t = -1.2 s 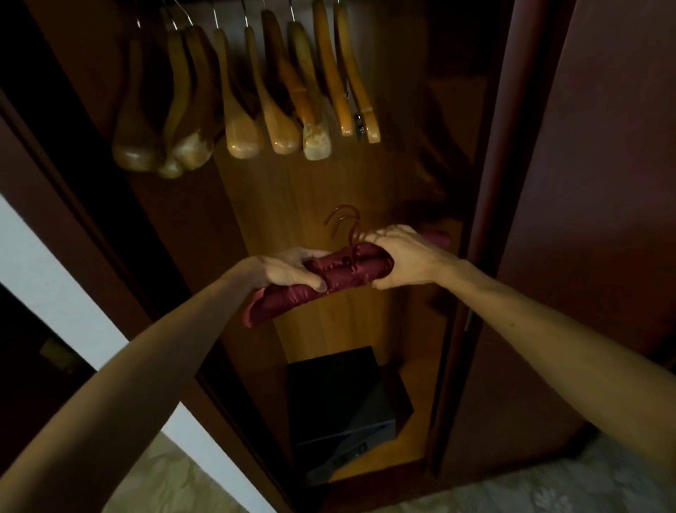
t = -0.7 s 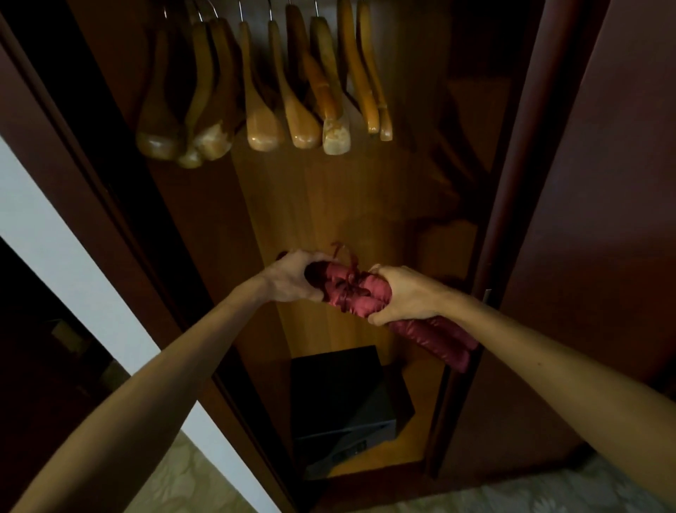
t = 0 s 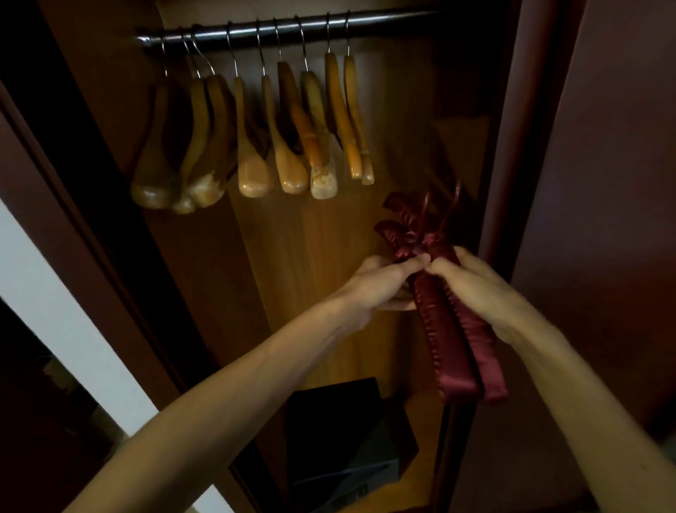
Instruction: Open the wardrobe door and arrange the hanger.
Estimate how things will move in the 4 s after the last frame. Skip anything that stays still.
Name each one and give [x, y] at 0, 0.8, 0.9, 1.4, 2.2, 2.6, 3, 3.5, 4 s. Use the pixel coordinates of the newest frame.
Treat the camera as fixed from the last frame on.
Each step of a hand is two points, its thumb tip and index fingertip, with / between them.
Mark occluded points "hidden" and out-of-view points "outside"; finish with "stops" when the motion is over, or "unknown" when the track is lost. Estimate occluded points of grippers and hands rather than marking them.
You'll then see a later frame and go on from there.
pair of red satin padded hangers: [438, 277] [420, 95] [415, 82] [401, 68] [392, 93] [410, 92] stops
dark red wooden sliding wardrobe door: [496, 217] [496, 217] [496, 217] [496, 217] [496, 217] [496, 217] [496, 217] [490, 244] [488, 247]
left hand: [427, 256]/[428, 269] [402, 63]/[403, 74] [396, 53]/[397, 62] [379, 46]/[382, 51] [382, 74]/[375, 86] [408, 164]/[398, 151] [446, 322]/[445, 322] [482, 286]/[458, 279] [484, 285]/[458, 281]
right hand: [422, 262]/[418, 259] [412, 65]/[411, 77] [408, 54]/[408, 64] [395, 45]/[392, 59] [395, 74]/[407, 92] [420, 184]/[418, 179] [469, 334]/[463, 341] [470, 358]/[473, 361] [467, 353]/[471, 358]

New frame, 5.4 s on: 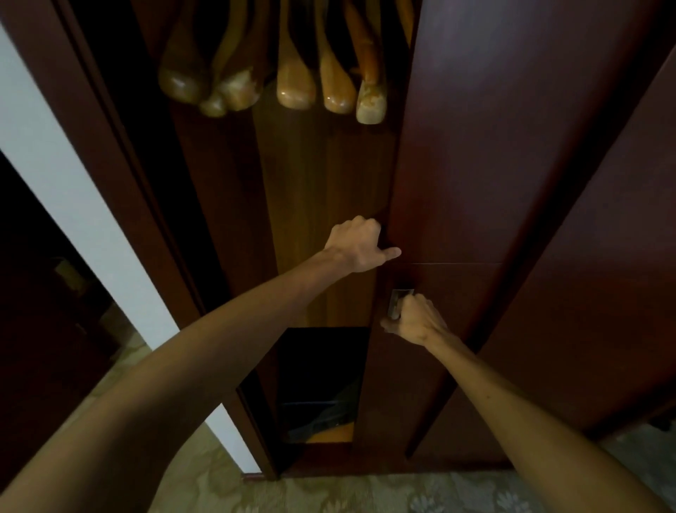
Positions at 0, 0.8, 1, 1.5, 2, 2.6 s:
dark red wooden sliding wardrobe door: [465, 212] [412, 213] [406, 215] [380, 218] [365, 226] [359, 235]
left hand: [399, 248]/[374, 246] [314, 248]/[296, 240] [295, 247]/[283, 235] [254, 249]/[231, 252] [221, 252]/[221, 254] [216, 253]/[222, 253]
right hand: [380, 324]/[399, 328] [309, 323]/[328, 316] [293, 325]/[312, 319] [260, 329]/[280, 328] [245, 327]/[262, 325] [239, 327]/[258, 320]

